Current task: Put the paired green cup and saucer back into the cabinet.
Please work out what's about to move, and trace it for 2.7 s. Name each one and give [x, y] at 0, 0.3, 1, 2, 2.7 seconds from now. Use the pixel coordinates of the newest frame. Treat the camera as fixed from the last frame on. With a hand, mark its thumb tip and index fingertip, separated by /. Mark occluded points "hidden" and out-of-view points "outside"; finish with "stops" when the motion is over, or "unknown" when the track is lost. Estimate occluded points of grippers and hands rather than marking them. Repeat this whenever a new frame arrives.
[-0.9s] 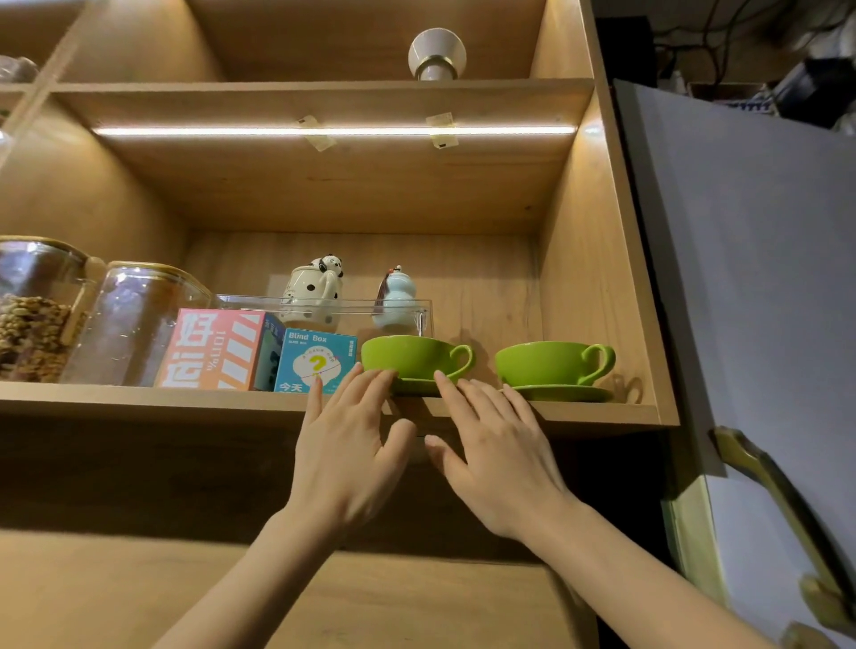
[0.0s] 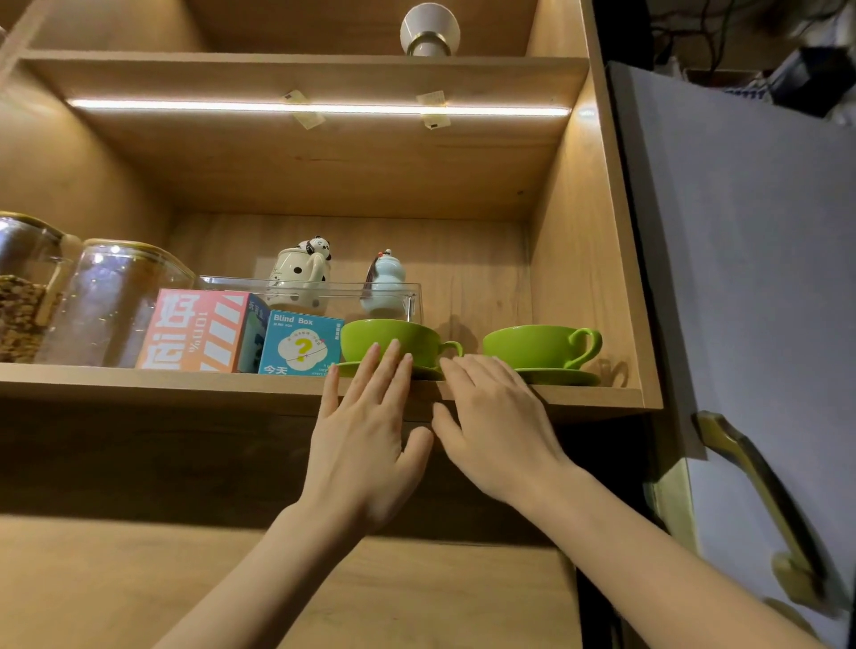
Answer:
left hand: [429, 414]/[416, 333] [508, 377]/[502, 338] [544, 386]/[525, 345] [549, 420]/[534, 347] [538, 445]/[518, 359]
right hand: [431, 397]/[435, 353] [530, 395]/[524, 337] [551, 415]/[554, 350] [559, 407]/[574, 351] [567, 428]/[576, 351]

